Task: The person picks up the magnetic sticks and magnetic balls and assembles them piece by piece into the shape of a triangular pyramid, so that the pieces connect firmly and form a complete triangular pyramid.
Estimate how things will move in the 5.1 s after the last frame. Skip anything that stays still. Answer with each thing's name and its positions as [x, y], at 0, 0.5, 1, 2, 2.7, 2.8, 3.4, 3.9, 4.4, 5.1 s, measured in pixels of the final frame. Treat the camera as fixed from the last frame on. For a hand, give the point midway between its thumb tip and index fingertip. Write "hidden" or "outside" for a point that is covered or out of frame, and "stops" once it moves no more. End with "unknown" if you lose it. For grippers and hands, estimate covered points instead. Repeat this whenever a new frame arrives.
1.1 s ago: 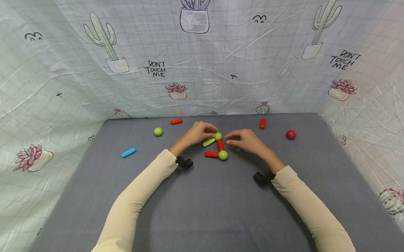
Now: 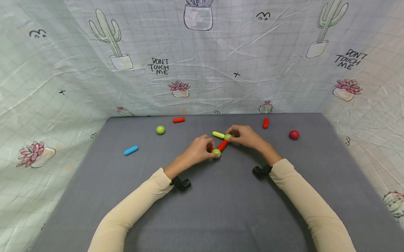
green magnetic ball: [160, 130] [160, 130] [160, 130] [160, 130] [161, 131] [161, 132] [161, 132] [175, 131] [187, 129] [206, 126]
left hand: [215, 154] [208, 149] [206, 147] [170, 127] [159, 131] [159, 132] [160, 132] [174, 132] [187, 130] [206, 127]
right hand: [226, 138] [227, 144] [226, 147] stops

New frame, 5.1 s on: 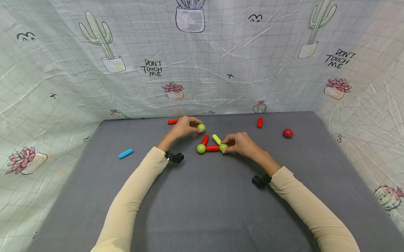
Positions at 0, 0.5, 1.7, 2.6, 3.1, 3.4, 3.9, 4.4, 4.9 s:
green magnetic ball: [201, 127] [206, 129] [211, 132] [212, 132] [211, 132] stops
left hand: [201, 128] [206, 128] [209, 131] stops

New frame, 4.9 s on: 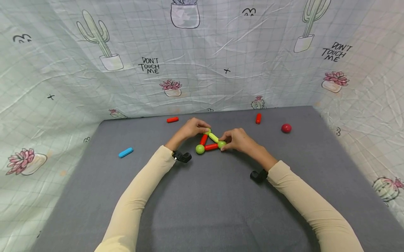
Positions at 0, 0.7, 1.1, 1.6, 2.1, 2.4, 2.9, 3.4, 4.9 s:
blue magnetic stick: [126, 152] [126, 152] [126, 152] [126, 152] [126, 152] [126, 152] [126, 152] [126, 152] [145, 143]
left hand: [208, 129] [200, 141] [200, 146] [200, 146] [199, 146] [199, 146] [160, 141] [128, 146] [146, 144]

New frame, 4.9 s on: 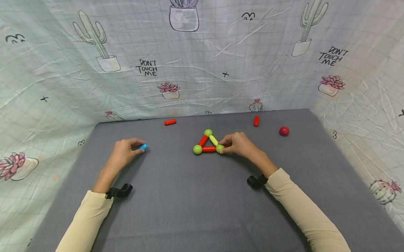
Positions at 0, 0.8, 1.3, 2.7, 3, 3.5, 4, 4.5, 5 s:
blue magnetic stick: [143, 147] [165, 142] [175, 139] [199, 130] [203, 130] [209, 131] stops
left hand: [143, 147] [165, 143] [176, 139] [199, 132] [203, 131] [208, 132] [208, 133] [207, 133] [205, 131]

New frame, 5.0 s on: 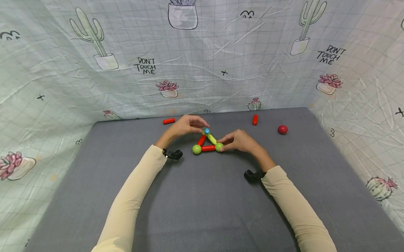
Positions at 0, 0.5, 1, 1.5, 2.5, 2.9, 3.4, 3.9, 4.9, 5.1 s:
red magnetic stick: [255, 120] [255, 120] [255, 120] [255, 120] [255, 120] [254, 120] [254, 122] [252, 119] [246, 123] [243, 125]
left hand: [204, 130] [193, 140] [197, 149] stops
right hand: [218, 147] [218, 147] [218, 147] [218, 147] [250, 118] [256, 116] [254, 117] [252, 119] [246, 124] [244, 125]

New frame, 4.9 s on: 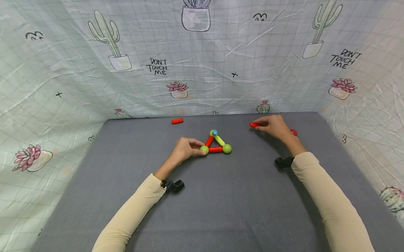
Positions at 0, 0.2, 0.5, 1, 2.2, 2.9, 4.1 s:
red magnetic stick: [254, 125] [252, 127] [248, 130] [242, 134] [229, 138] [224, 139] [225, 141]
right hand: [255, 126] [252, 127] [249, 131] [243, 135] [229, 140] [224, 140] [224, 144]

